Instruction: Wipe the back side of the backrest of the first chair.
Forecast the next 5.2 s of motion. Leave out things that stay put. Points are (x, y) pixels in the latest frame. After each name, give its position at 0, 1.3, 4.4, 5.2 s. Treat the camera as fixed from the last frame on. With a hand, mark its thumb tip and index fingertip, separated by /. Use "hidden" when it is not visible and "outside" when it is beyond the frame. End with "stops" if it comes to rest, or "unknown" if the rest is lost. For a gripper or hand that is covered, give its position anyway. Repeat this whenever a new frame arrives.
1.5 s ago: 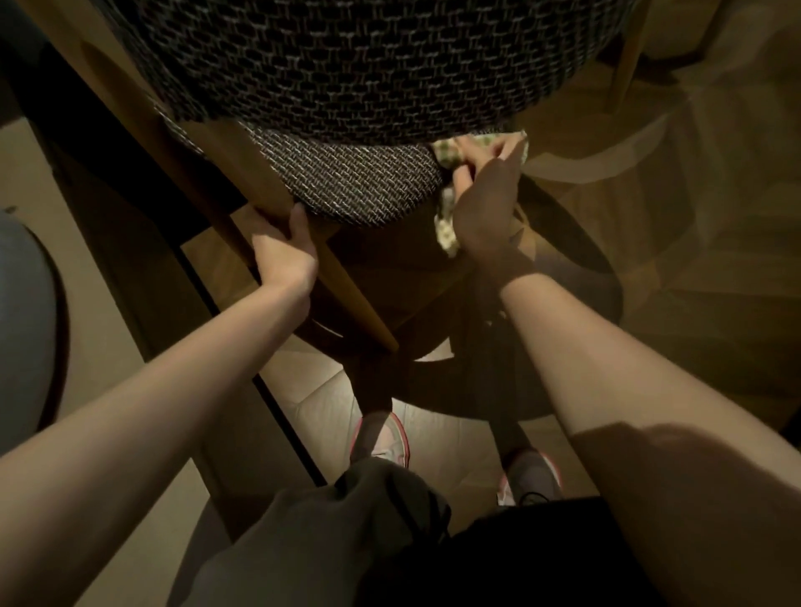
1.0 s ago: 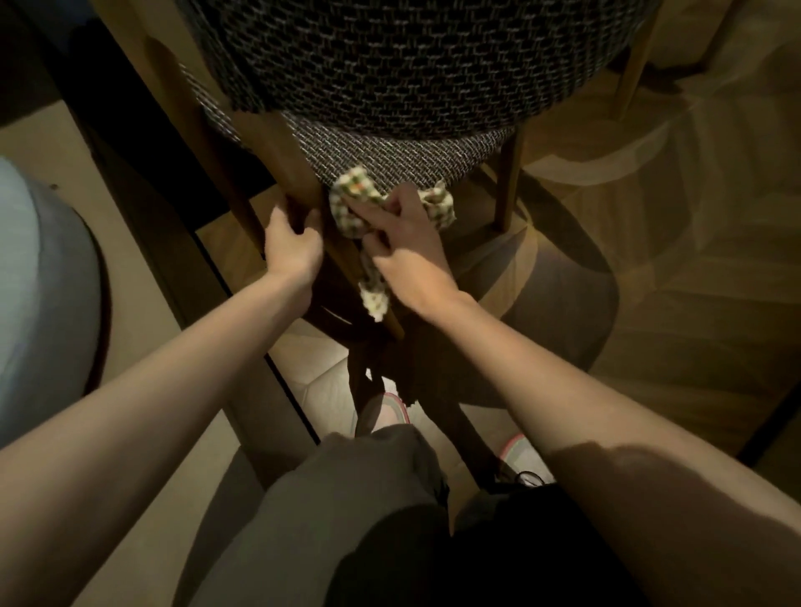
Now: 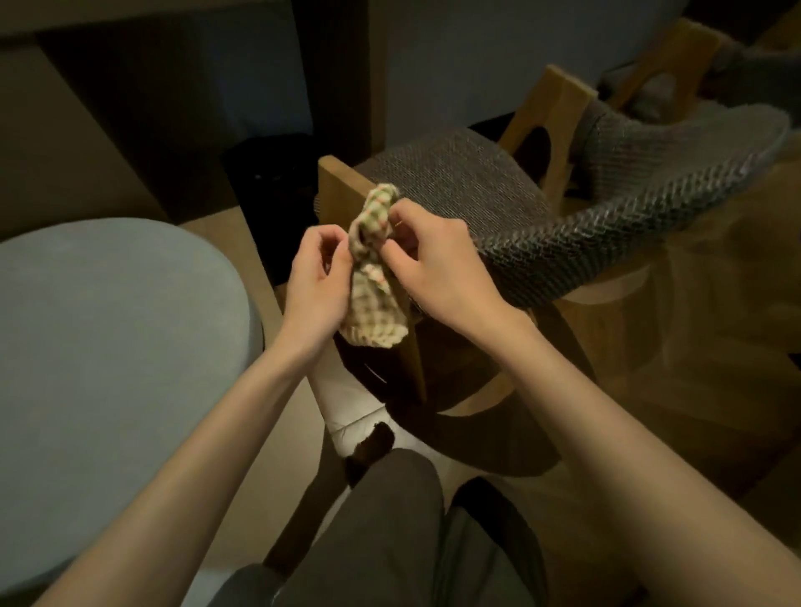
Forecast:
green checkered cloth: (373, 273) (287, 111) (345, 177) outside
left hand: (347, 235)/(353, 235) (310, 173)/(296, 179) (360, 185)/(342, 166) outside
right hand: (381, 241)/(380, 234) (319, 107)/(314, 119) (380, 192)/(357, 189) outside

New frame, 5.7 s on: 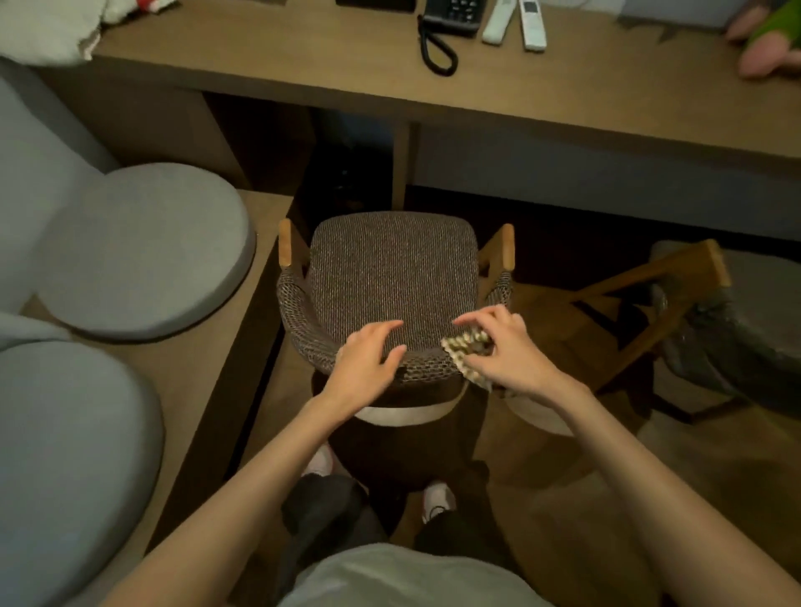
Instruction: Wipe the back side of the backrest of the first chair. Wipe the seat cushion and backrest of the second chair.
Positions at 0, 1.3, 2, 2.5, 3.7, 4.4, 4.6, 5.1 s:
green checkered cloth: (466, 353) (411, 398) (638, 392) outside outside (708, 394) (687, 396) outside
gray woven chair with wooden arms: (393, 288) (368, 284) (351, 278) stops
gray woven chair with wooden arms: (732, 319) (732, 319) (732, 319) (732, 319) (741, 328) (691, 330) (671, 320) (673, 311)
left hand: (405, 341)/(400, 314) (305, 381)/(316, 333) (624, 381)/(627, 331) outside outside (766, 411)/(757, 393) (744, 402)/(738, 388) outside
right hand: (463, 354)/(453, 321) (379, 380)/(369, 344) (649, 375)/(668, 353) outside outside outside/(784, 415) (783, 438)/(761, 399) outside

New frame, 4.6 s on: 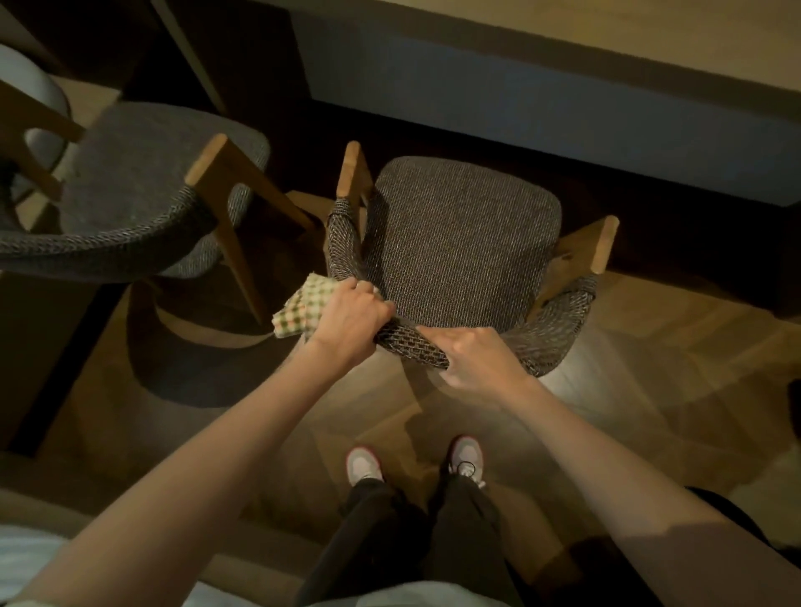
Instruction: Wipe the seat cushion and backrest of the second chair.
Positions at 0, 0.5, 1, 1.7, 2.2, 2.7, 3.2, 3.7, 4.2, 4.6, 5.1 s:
green checkered cloth: (304, 307) (381, 331) (427, 319) (594, 232) (485, 277) (449, 250) (451, 177) (416, 197) (445, 252) (421, 241) (403, 233)
gray woven chair with wooden arms: (461, 250) (416, 250) stops
left hand: (378, 321)/(389, 308) (385, 322)/(374, 245) (417, 311)/(409, 265) (489, 317)/(411, 304) (413, 320)/(343, 326) (417, 264)/(360, 242) (421, 209)/(419, 205) (394, 221)/(392, 216) (396, 277)/(371, 274) (379, 272)/(354, 262) (377, 271)/(352, 260)
right hand: (432, 368)/(421, 324) (426, 293)/(420, 274) (524, 256)/(509, 259) (585, 174)/(581, 198) (494, 230)/(496, 240) (425, 200)/(422, 203) (422, 136)/(422, 144) (417, 180)/(414, 185) (429, 264)/(404, 245) (406, 225)/(402, 225) (414, 242)/(395, 227)

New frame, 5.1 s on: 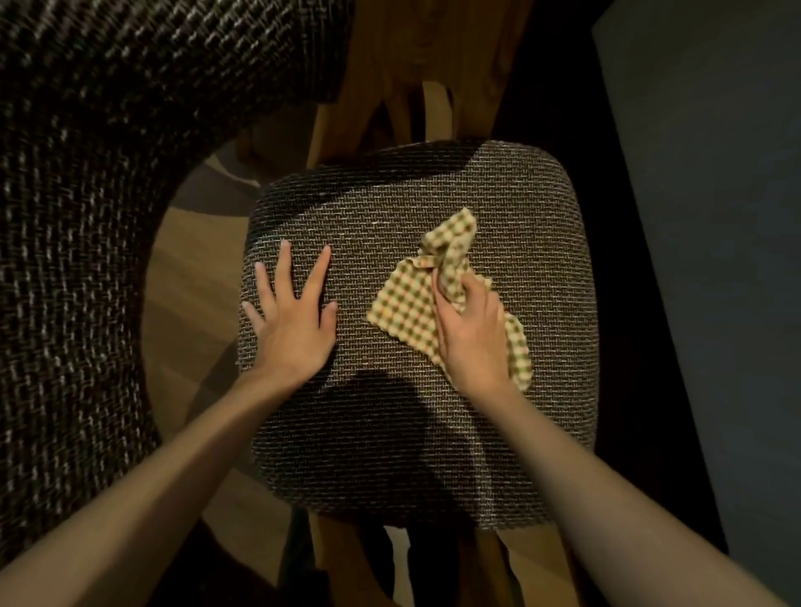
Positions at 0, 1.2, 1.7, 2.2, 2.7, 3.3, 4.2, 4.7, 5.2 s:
green checkered cloth: (438, 298) (526, 169) (315, 184) (557, 195) (529, 265) (506, 304) (541, 368) (550, 439) (383, 181)
left hand: (334, 298)/(325, 243) (321, 295)/(301, 238) (313, 297)/(263, 251) (351, 317)/(355, 262) (408, 315)/(400, 262) (406, 345)/(408, 288) (455, 425)/(476, 378) (417, 435)/(438, 385) (287, 357)/(259, 308)
right hand: (433, 323)/(439, 279) (500, 203)/(513, 186) (311, 211)/(324, 210) (530, 200)/(543, 182) (492, 293)/(497, 266) (507, 346)/(500, 317) (529, 421)/(536, 384) (531, 479)/(515, 435) (389, 211)/(379, 171)

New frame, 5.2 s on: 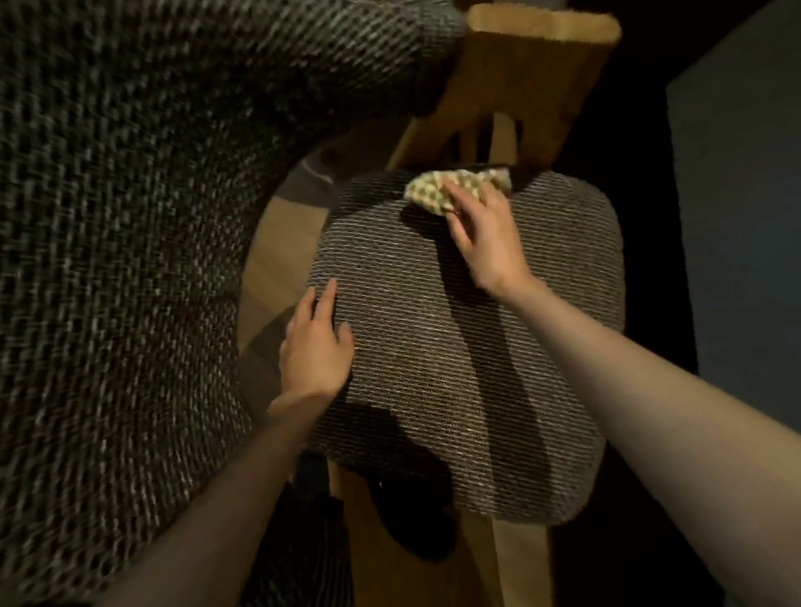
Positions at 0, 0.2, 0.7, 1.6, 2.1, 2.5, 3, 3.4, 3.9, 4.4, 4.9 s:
green checkered cloth: (453, 189) (377, 191) (344, 257) (335, 290) (318, 366) (362, 223) (429, 291) (453, 466) (510, 453) (608, 261) (633, 342)
left hand: (344, 319)/(329, 275) (339, 324)/(317, 284) (342, 377)/(301, 353) (233, 468)/(229, 436) (290, 542)/(299, 537) (285, 511)/(294, 525) (323, 492)/(324, 519) (371, 503)/(368, 516) (458, 484)/(442, 484) (547, 384)/(532, 338) (526, 401)/(529, 347)
right hand: (453, 214)/(451, 180) (376, 209)/(372, 189) (354, 280)/(361, 280) (343, 315)/(323, 293) (322, 389)/(294, 384) (373, 262)/(375, 240) (449, 312)/(432, 302) (480, 469)/(424, 498) (530, 479)/(483, 483) (619, 278)/(607, 234) (627, 366)/(634, 339)

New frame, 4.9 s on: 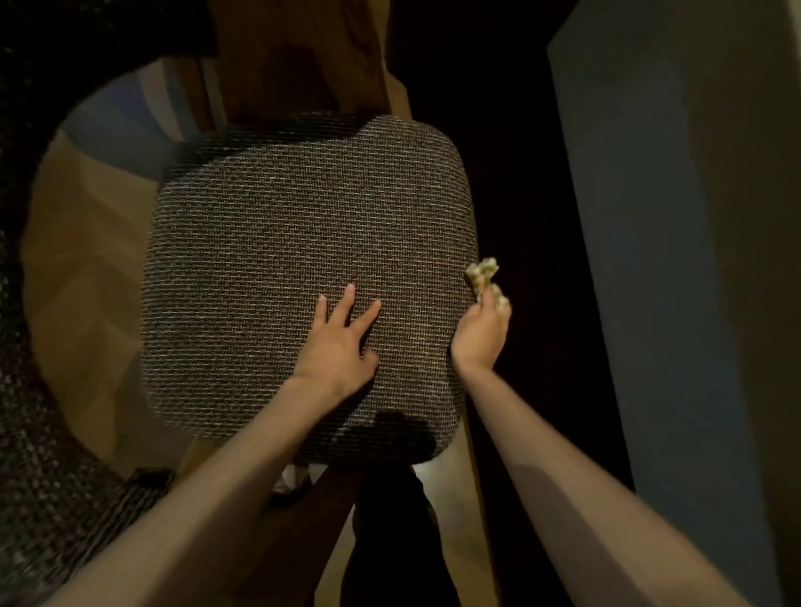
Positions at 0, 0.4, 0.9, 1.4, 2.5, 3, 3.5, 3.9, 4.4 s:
green checkered cloth: (486, 282) (431, 411) (295, 531) (321, 495) (130, 551) (153, 576) (254, 583) (281, 574) outside
left hand: (374, 348)/(376, 295) (312, 410)/(331, 355) outside/(186, 547) outside/(222, 536) outside (39, 592)/(20, 486) (31, 597)/(29, 505) outside/(213, 538) outside/(246, 557)
right hand: (481, 305)/(489, 279) (427, 420)/(431, 390) (293, 557)/(277, 540) (318, 501)/(306, 504) (120, 554)/outside outside/(97, 559) outside/(250, 553) (310, 552)/(284, 549) (322, 571)/(292, 550)

